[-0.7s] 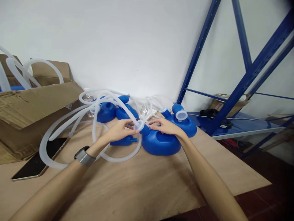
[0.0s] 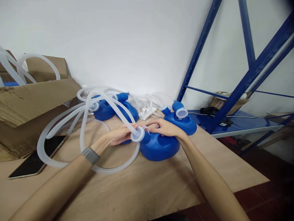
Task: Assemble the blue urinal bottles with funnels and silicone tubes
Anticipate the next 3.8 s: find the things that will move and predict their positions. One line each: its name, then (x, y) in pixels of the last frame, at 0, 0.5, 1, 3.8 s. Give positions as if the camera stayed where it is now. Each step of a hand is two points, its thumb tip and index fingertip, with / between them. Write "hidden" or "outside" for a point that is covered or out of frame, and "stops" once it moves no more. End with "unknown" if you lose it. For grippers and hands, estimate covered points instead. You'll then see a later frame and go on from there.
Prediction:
blue urinal bottle: (160, 147) (159, 147) hidden (162, 132)
blue funnel: (125, 142) (125, 142) (125, 142) (67, 78)
white bottle cap: (137, 134) (138, 135) (137, 129) (151, 127)
left hand: (141, 126)/(144, 129) (141, 124)/(142, 129) (130, 133)/(131, 126) (71, 84)/(72, 91)

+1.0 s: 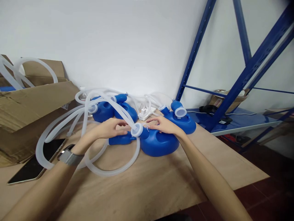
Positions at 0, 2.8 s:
blue funnel: (121, 139) (69, 81)
white bottle cap: (137, 130) (151, 128)
left hand: (129, 133)/(131, 127) (69, 87)/(70, 93)

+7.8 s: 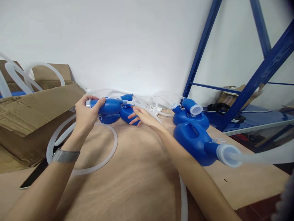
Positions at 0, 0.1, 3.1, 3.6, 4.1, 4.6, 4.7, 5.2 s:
blue urinal bottle: (195, 143) (195, 143) (195, 143) (195, 143) (160, 137) (151, 136) (152, 137) (152, 148)
blue funnel: (107, 107) (107, 107) (44, 87) (80, 89) (90, 91) (135, 121) (142, 121) (143, 117)
translucent silicone tube: (158, 114) (158, 115) (101, 91) (128, 79) (156, 72) (179, 100) (183, 102) (194, 99)
left hand: (105, 99)/(99, 102) (105, 99)/(99, 102) (33, 83)/(20, 86) (82, 89)/(71, 91) (89, 89)/(82, 91) (137, 116)/(130, 115) (142, 120)/(135, 116) (143, 121)/(136, 114)
right hand: (131, 107)/(129, 112) (133, 105)/(128, 107) (148, 109)/(144, 117) (126, 99)/(135, 85) (165, 123)/(161, 116) (152, 124)/(153, 124) (152, 124)/(153, 124) (148, 131)/(152, 134)

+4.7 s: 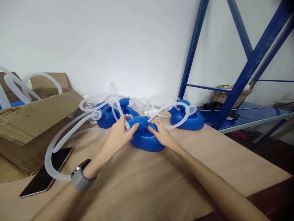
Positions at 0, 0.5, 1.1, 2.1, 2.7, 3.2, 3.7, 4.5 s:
blue urinal bottle: (148, 139) (147, 149) (156, 114) (181, 118) (232, 73) (202, 89) (185, 109) (179, 126)
blue funnel: (137, 124) (139, 120) (181, 86) (210, 83) (265, 15) (224, 67) (183, 96) hidden
translucent silicone tube: (175, 104) (185, 101) (133, 127) (119, 127) (169, 102) (257, 90) (219, 82) (227, 93)
white bottle cap: hidden hidden (150, 70) (171, 76) (193, 65) (206, 59) hidden hidden
left hand: (137, 123)/(130, 119) (138, 124)/(131, 118) (131, 123)/(128, 109) (118, 117)/(115, 115) (135, 128)/(131, 108) (134, 137)/(132, 118) (131, 141)/(129, 121) (127, 139)/(128, 125)
right hand: (148, 126)/(149, 126) (143, 133)/(148, 136) (178, 105)/(177, 110) (205, 104)/(202, 109) (273, 66)/(258, 82) (210, 86)/(214, 88) (187, 105)/(191, 106) unknown

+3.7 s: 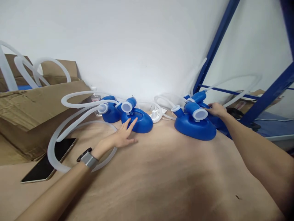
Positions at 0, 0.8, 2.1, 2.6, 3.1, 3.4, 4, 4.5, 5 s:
blue urinal bottle: (205, 114) (206, 136) stops
blue funnel: (198, 98) hidden (203, 111) stops
translucent silicone tube: (250, 86) (265, 99) stops
blue urinal bottle: (195, 127) (195, 127) (148, 169) (144, 173) (153, 163) stops
blue funnel: (195, 110) (195, 110) (134, 129) (130, 133) (134, 126) (144, 122) (143, 123) stops
translucent silicone tube: (165, 101) (165, 101) (155, 105) (162, 100) stops
clear funnel lid: (200, 114) (200, 114) (126, 131) (119, 137) (113, 148) (115, 152) (126, 147) stops
white funnel rim ring: hidden hidden (125, 134) (120, 138) (124, 127) (134, 124) (134, 127) (133, 126) (126, 131)
left hand: (137, 140)/(136, 118) (132, 137)/(134, 122) (133, 139)/(129, 118) (128, 144)/(123, 130) (118, 146)/(116, 148) (118, 150)/(121, 144) (129, 118)/(129, 122) (139, 131)/(130, 133) (131, 132)/(122, 134)

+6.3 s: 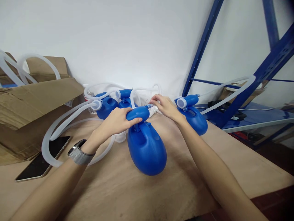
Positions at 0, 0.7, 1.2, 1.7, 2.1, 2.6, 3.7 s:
blue funnel: (138, 114) (136, 114) (129, 114) (127, 112) (128, 115) (127, 113) (112, 122)
left hand: (143, 117)/(136, 116) (141, 117)/(134, 114) (133, 119)/(129, 113) (131, 114)/(124, 112) (131, 118)/(126, 111) (128, 115)/(125, 109) (116, 118)/(110, 118)
right hand: (150, 101)/(150, 104) (136, 127)/(149, 119) (142, 129)/(158, 131) (143, 110)/(138, 104) (144, 115)/(143, 111) (140, 115)/(147, 114) (149, 109)/(154, 112)

